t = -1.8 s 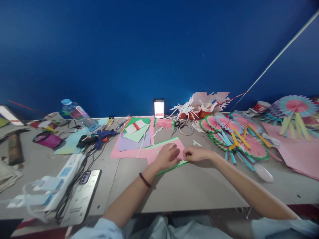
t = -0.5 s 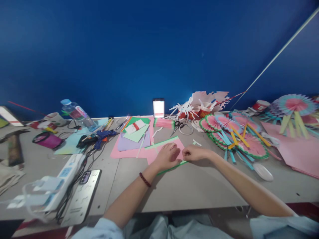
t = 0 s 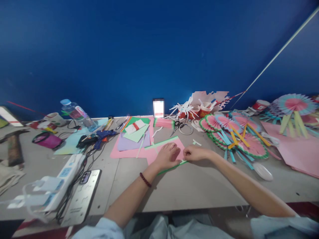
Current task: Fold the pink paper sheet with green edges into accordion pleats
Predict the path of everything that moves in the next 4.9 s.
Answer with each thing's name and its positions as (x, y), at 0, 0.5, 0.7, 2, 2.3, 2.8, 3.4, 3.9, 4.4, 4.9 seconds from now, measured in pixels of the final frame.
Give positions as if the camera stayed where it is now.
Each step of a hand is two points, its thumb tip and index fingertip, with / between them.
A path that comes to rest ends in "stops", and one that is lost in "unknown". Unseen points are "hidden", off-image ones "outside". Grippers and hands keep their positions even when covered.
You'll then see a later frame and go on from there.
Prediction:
left hand: (181, 162)/(181, 152) (181, 162)/(180, 152) (181, 162)/(181, 152) (181, 162)/(181, 152) (181, 162)/(181, 151) (181, 162)/(180, 150) (181, 162)/(179, 150) (150, 152)/(159, 150) (151, 143)/(154, 145) (145, 141)/(150, 135)
right hand: (185, 159)/(188, 161) (189, 158)/(192, 160) (188, 158)/(194, 160) (191, 155)/(187, 155) (185, 177)/(175, 167) (194, 168)/(185, 160) stops

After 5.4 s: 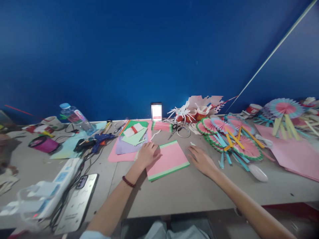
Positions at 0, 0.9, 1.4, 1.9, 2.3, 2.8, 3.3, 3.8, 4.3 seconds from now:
pink paper sheet with green edges: (167, 160) (169, 161) (175, 150) (165, 144) (163, 152) (167, 156) (170, 153) (173, 147) (169, 146)
left hand: (161, 153)/(159, 148) (158, 149)/(159, 147) (153, 143)/(151, 144) (145, 137)/(146, 134) (152, 144)/(153, 142) (154, 145)/(156, 142) (156, 145)/(151, 134) (160, 149)/(155, 135) (156, 145)/(156, 142)
right hand: (190, 154)/(187, 149) (181, 143)/(180, 146) (191, 138)/(188, 137) (175, 166)/(166, 165) (173, 157)/(168, 154) (176, 149)/(176, 150) (179, 147)/(179, 149) (183, 142)/(183, 143) (179, 149)/(178, 147)

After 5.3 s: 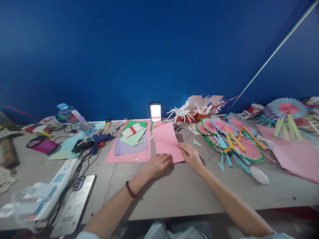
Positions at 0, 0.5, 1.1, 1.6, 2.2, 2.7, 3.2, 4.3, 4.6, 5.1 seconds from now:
pleated pink paper with green ends: (159, 124) (159, 124) (159, 124) (159, 124) (159, 124) (159, 124) (159, 124) (156, 122) (158, 137) (164, 152)
left hand: (168, 163)/(173, 161) (165, 157)/(166, 157) (163, 157)/(164, 157) (161, 156)/(162, 158) (162, 156)/(161, 158) (160, 155)/(161, 156) (165, 162)/(165, 165) (168, 165)/(170, 165) (160, 153)/(160, 147) (159, 151)/(161, 153)
right hand: (181, 149)/(174, 146) (176, 152)/(174, 149) (178, 153)/(176, 156) (179, 152)/(177, 154) (179, 152)/(178, 154) (180, 152)/(179, 153) (178, 148)/(176, 150) (162, 124)/(160, 124) (166, 140)/(163, 140) (169, 156)/(166, 151)

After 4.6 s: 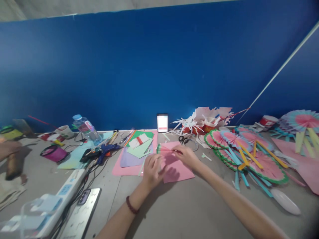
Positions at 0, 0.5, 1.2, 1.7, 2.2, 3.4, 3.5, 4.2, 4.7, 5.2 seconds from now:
pleated pink paper with green ends: (168, 151) (175, 167) (175, 171) (180, 173) (183, 175) stops
left hand: (167, 166)/(167, 160) (167, 165)/(168, 166) (169, 170)/(172, 170) (170, 171)/(175, 173) (176, 178)/(178, 178) (179, 178)/(180, 179) (178, 178)/(180, 179) (174, 179)/(177, 180) (177, 179)/(179, 179) (178, 179)/(178, 182)
right hand: (174, 152)/(170, 152) (177, 171)/(174, 164) (183, 170)/(181, 170) (190, 170)/(185, 170) (194, 175)/(189, 175) (194, 173)/(189, 173) (194, 173)/(189, 173) (194, 174)/(188, 174) (194, 174)/(188, 174) (193, 176)/(188, 176)

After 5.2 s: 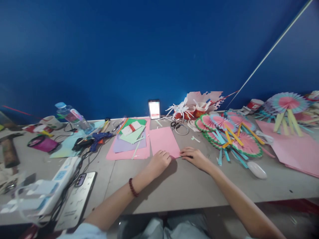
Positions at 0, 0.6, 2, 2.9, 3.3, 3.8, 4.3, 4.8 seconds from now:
pink paper sheet with green edges: (164, 141) (164, 141) (164, 141) (163, 141) (164, 141) (175, 154) (176, 164) (176, 159)
pleated pink paper with green ends: (173, 156) (175, 156) (174, 153) (174, 153) (175, 154) (176, 149) (177, 154) (178, 152)
left hand: (169, 160)/(169, 163) (172, 159)/(172, 161) (172, 154)/(173, 156) (173, 154)/(172, 156) (173, 156)/(173, 159) (172, 149)/(176, 153) (171, 153)/(175, 157) (171, 155)/(176, 156)
right hand: (183, 157)/(178, 157) (181, 156)/(178, 157) (180, 153)/(178, 154) (179, 152)/(179, 155) (181, 154)/(179, 155) (186, 150)/(183, 149) (186, 156)/(182, 148) (188, 154)/(185, 148)

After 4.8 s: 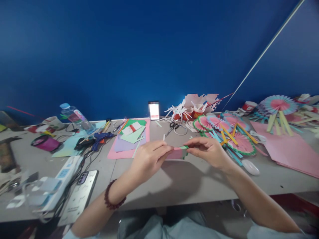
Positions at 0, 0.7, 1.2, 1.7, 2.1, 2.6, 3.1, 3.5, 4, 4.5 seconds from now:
pink paper sheet with green edges: (174, 155) (172, 183) (168, 178) (169, 173) (169, 172) (167, 172) (169, 172) stops
pleated pink paper with green ends: (176, 149) (167, 145) (167, 148) (165, 146) (165, 146) (165, 145) (165, 146) (166, 148) stops
left hand: (170, 151)/(174, 152) (165, 149)/(166, 150) (165, 151)/(164, 152) (160, 150)/(161, 147) (157, 148)/(158, 147) (156, 147)/(159, 148) (155, 147)/(160, 145) (155, 150)/(161, 150) (155, 151)/(160, 151) (153, 151)/(158, 153)
right hand: (185, 151)/(183, 146) (172, 145)/(173, 144) (171, 148)/(169, 149) (172, 146)/(172, 145) (173, 146)/(174, 145) (173, 146)/(174, 145) (173, 145)/(174, 145) (175, 147)/(173, 146) (176, 148)/(172, 149) (177, 147)/(174, 149)

